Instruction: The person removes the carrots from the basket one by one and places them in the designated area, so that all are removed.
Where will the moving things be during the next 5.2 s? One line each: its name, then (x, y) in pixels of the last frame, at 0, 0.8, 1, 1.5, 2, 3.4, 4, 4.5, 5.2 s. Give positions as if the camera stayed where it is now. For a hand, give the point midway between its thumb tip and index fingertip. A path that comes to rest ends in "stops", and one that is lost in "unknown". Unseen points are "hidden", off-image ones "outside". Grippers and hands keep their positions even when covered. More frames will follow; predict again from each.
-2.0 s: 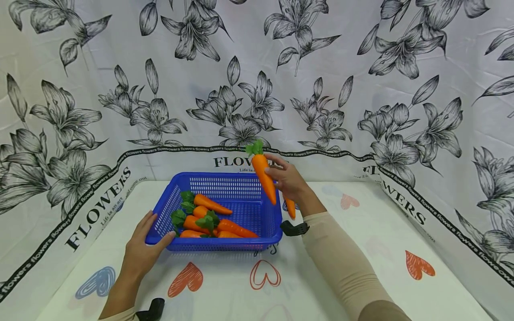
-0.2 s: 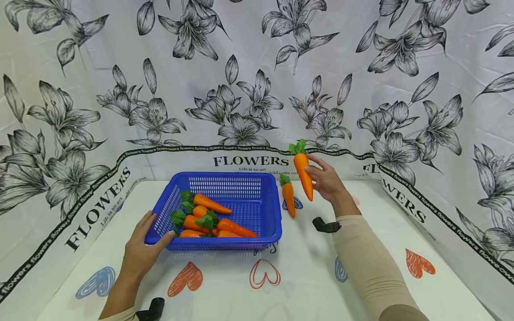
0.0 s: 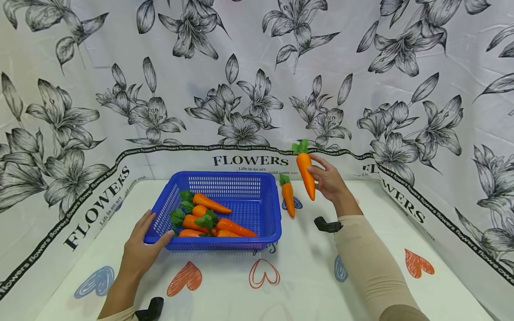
orange toy carrot with small green top: (306, 173) (313, 177) (313, 179) (313, 186) (314, 191) (312, 198) stops
right hand: (303, 160) (310, 166) (311, 169) (310, 176) (311, 181) (308, 190) (308, 191) (311, 191) (313, 192)

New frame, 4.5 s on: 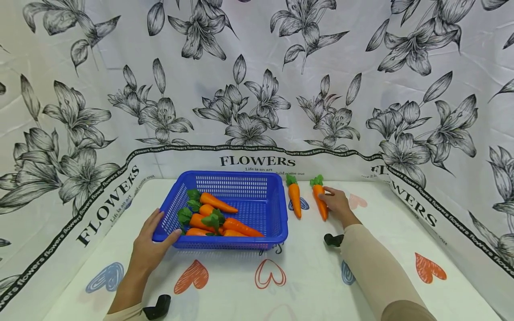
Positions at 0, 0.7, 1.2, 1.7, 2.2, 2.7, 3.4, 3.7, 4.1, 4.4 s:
right hand: (318, 192) (320, 193) (319, 193) (323, 191) (326, 178) (327, 168) (327, 164) (325, 162) (317, 157) (308, 157)

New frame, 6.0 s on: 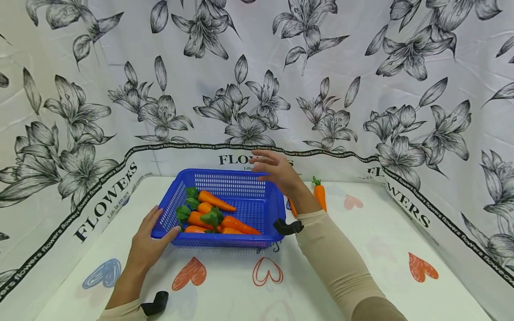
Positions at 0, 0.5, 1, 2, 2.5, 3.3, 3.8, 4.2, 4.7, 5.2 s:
deep orange toy carrot with leafy top: (237, 226) (237, 226) (237, 226) (237, 226) (237, 226) (236, 226) (239, 224) (237, 222) (235, 218) (234, 210)
right hand: (247, 159) (238, 166) (232, 175) (222, 203) (225, 216) (227, 224) (229, 223) (228, 218) (225, 213) (224, 203)

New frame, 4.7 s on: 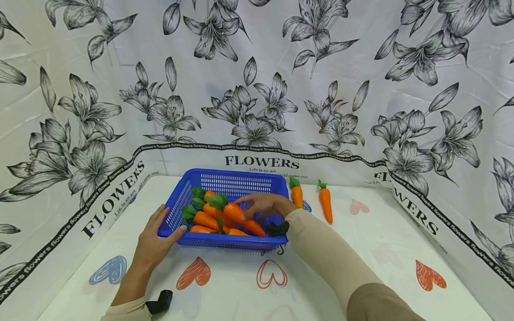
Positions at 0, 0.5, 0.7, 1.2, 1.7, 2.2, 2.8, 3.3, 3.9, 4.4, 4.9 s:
deep orange toy carrot with leafy top: (241, 218) (240, 210) (240, 206) (241, 197) (242, 191) (247, 184) (257, 179) (270, 176) (290, 172) (309, 170) (325, 169)
right hand: (231, 214) (230, 203) (230, 198) (232, 189) (234, 181) (240, 174) (252, 170) (265, 166) (286, 162) (306, 160) (323, 159)

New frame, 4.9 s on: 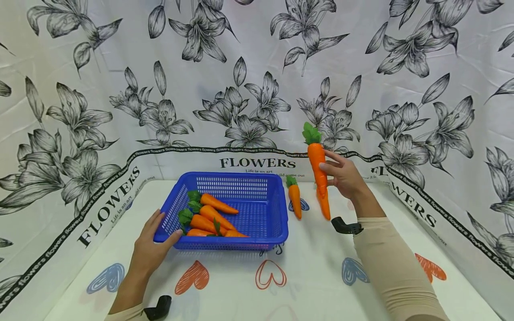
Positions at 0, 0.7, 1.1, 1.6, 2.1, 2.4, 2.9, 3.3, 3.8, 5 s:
deep orange toy carrot with leafy top: (318, 167) (339, 167) (343, 170) (345, 176) (344, 184) (343, 188) (341, 191) (341, 196) (341, 198) (340, 200)
right hand: (316, 157) (338, 158) (343, 163) (345, 169) (343, 177) (342, 180) (341, 186) (340, 191) (340, 195) (340, 196)

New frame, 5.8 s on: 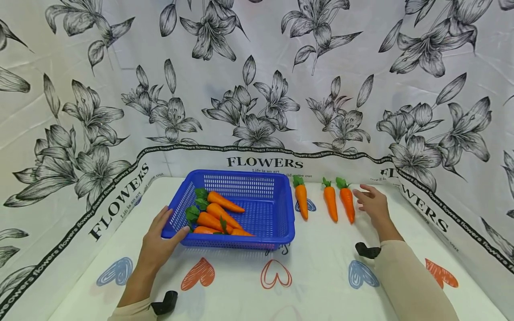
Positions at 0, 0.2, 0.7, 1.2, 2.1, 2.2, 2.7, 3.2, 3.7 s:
right hand: (354, 187) (353, 184) (351, 181) (346, 183) (331, 173) (327, 172) (304, 168) (284, 164) (268, 163)

